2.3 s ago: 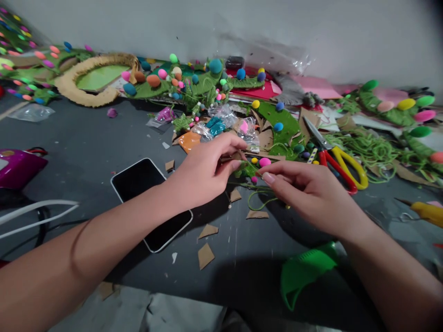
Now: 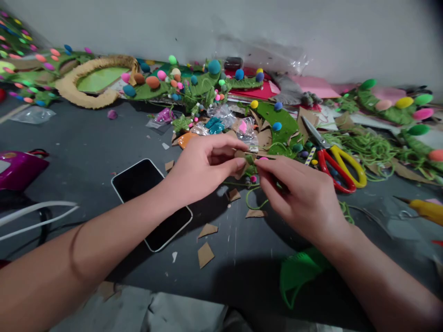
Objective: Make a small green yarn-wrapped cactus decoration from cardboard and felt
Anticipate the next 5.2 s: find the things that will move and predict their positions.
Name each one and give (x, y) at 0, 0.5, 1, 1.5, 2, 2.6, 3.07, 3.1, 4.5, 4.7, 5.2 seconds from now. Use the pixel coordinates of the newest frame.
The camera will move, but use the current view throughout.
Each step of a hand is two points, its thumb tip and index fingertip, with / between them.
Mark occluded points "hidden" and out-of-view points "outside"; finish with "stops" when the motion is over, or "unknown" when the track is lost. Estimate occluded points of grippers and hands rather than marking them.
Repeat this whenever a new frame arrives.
small yarn-wrapped cardboard cutout: (245, 166) (246, 164) (248, 171) (248, 175) (246, 162) (248, 187) (246, 172) (245, 171) (242, 169) (247, 179) (249, 185)
left hand: (251, 162)/(252, 152) (248, 161)/(251, 149) (253, 166)/(253, 161) (249, 177)/(255, 175) (250, 158)/(247, 152) (252, 184)/(253, 180) (248, 172)/(250, 170) (248, 171)/(249, 167) (248, 169)/(251, 158) (251, 178)/(261, 165) (250, 185)/(260, 178)
right hand: (264, 179)/(252, 171) (268, 182)/(253, 171) (267, 183)/(254, 184) (261, 182)/(257, 185) (264, 183)/(255, 177) (264, 185)/(254, 185) (263, 184)/(255, 186) (263, 184)/(255, 185) (265, 187)/(254, 188) (266, 186)/(255, 187) (266, 182)/(254, 185)

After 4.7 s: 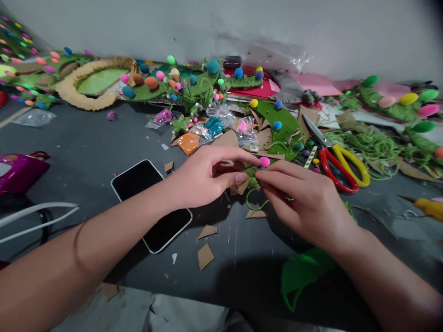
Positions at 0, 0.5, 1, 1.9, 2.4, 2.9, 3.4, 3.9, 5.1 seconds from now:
small yarn-wrapped cardboard cutout: (246, 179) (249, 185) (247, 189) (242, 178) (244, 180) (252, 179) (252, 176) (250, 173) (247, 182)
left hand: (250, 178)/(261, 165) (250, 185)/(259, 178) (243, 193)/(257, 193) (236, 175)/(251, 175) (242, 176)/(254, 172) (252, 173)/(256, 167) (252, 194)/(269, 170) (249, 186)/(262, 152) (240, 184)/(245, 184)
right hand: (266, 186)/(255, 187) (265, 182)/(253, 185) (263, 185)/(261, 190) (257, 191)/(248, 164) (255, 177)/(253, 184) (260, 181)/(259, 184) (260, 174)/(257, 177) (261, 173)/(256, 177) (259, 179)/(260, 188)

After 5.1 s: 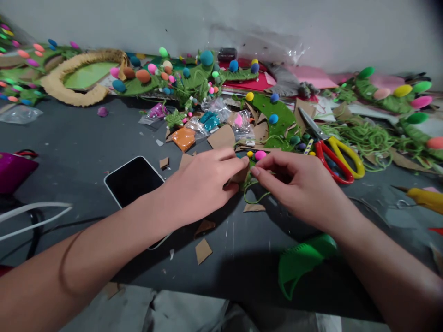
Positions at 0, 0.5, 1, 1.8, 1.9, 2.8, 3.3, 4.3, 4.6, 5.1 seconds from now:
small yarn-wrapped cardboard cutout: (244, 176) (242, 163) (247, 182) (250, 169) (251, 176) (243, 163) (245, 178) (237, 155) (242, 162) (239, 163)
left hand: (237, 179)/(242, 178) (236, 168)/(244, 154) (239, 185)/(254, 180) (244, 179)/(258, 157) (243, 184)/(261, 166) (239, 169)/(252, 152) (237, 180)/(252, 172) (224, 158)/(241, 148) (230, 164)/(254, 151) (246, 168)/(248, 156)
right hand: (255, 173)/(256, 182) (262, 175)/(250, 171) (261, 175)/(254, 177) (268, 174)/(252, 180) (268, 176)/(252, 181) (264, 176)/(250, 176) (266, 169)/(254, 169) (265, 160)/(267, 158) (251, 168)/(246, 160) (253, 168)/(248, 175)

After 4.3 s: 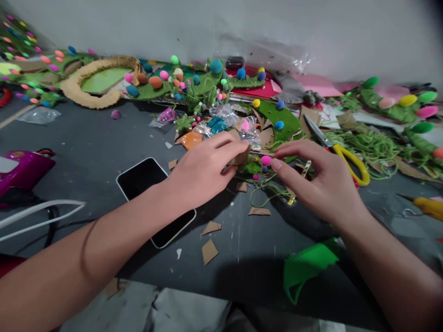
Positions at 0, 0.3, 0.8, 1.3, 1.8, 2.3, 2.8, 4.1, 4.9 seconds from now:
small yarn-wrapped cardboard cutout: (244, 160) (249, 166) (246, 167) (243, 165) (246, 169) (245, 170) (242, 165) (245, 178) (248, 161)
left hand: (232, 162)/(248, 152) (237, 167)/(261, 156) (253, 172)/(255, 160) (252, 170)/(250, 159) (251, 173)/(255, 163) (249, 176)/(253, 169) (252, 169)/(249, 159) (248, 182)/(252, 175) (260, 164)/(251, 151)
right hand: (272, 165)/(273, 163) (258, 172)/(252, 165) (260, 173)/(255, 179) (268, 170)/(272, 180) (256, 175)/(253, 176) (254, 167)/(257, 180) (254, 178)/(252, 187) (256, 184)/(260, 187) (267, 177)/(257, 181)

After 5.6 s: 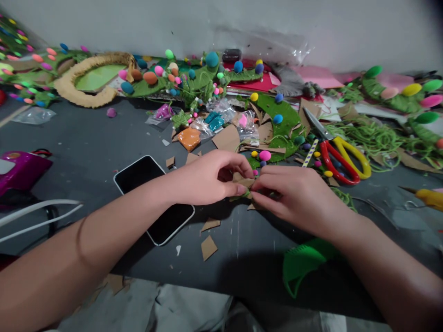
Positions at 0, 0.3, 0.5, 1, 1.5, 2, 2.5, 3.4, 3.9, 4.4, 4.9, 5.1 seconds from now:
small yarn-wrapped cardboard cutout: (243, 185) (240, 185) (240, 184) (244, 174) (241, 161) (242, 151) (248, 167) (244, 165) (243, 153) (252, 172) (242, 168) (240, 155)
left hand: (250, 193)/(252, 183) (245, 192)/(248, 186) (244, 190)/(249, 184) (248, 183)/(252, 172) (253, 167)/(249, 157) (249, 148)/(243, 138) (258, 167)/(253, 154) (255, 170)/(250, 157) (255, 152)/(246, 141) (260, 175)/(260, 161) (253, 174)/(249, 163) (254, 160)/(247, 150)
right hand: (253, 192)/(256, 197) (252, 191)/(252, 194) (251, 190)/(253, 194) (259, 182)/(257, 179) (260, 176)/(253, 179) (264, 180)/(250, 166) (268, 176)/(255, 174) (265, 176)/(259, 180) (265, 181)/(252, 175) (262, 175)/(262, 180) (262, 176)/(256, 182) (264, 182)/(251, 178)

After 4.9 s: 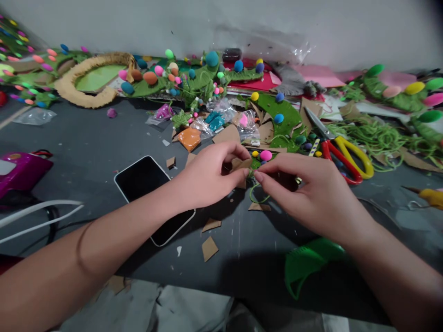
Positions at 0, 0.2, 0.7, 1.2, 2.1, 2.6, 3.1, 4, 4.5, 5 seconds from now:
small yarn-wrapped cardboard cutout: (243, 168) (241, 155) (251, 176) (243, 166) (246, 175) (242, 155) (248, 174) (239, 158) (245, 161) (226, 155)
green yarn strand: (258, 192) (257, 191) (259, 194) (257, 193) (258, 192) (257, 193) (258, 192) (267, 188) (269, 190) (280, 193)
left hand: (254, 174)/(250, 163) (255, 160)/(248, 150) (262, 181)/(260, 170) (255, 170)/(251, 160) (255, 179)/(254, 169) (255, 157)/(246, 147) (259, 176)/(255, 166) (251, 164)/(246, 154) (251, 168)/(252, 156) (225, 121)/(233, 112)
right hand: (263, 176)/(257, 182) (265, 182)/(252, 178) (265, 176)/(259, 183) (263, 182)/(253, 181) (265, 174)/(260, 177) (264, 180)/(252, 177) (266, 172)/(259, 176) (297, 146)/(296, 155) (264, 176)/(254, 153) (293, 176)/(303, 183)

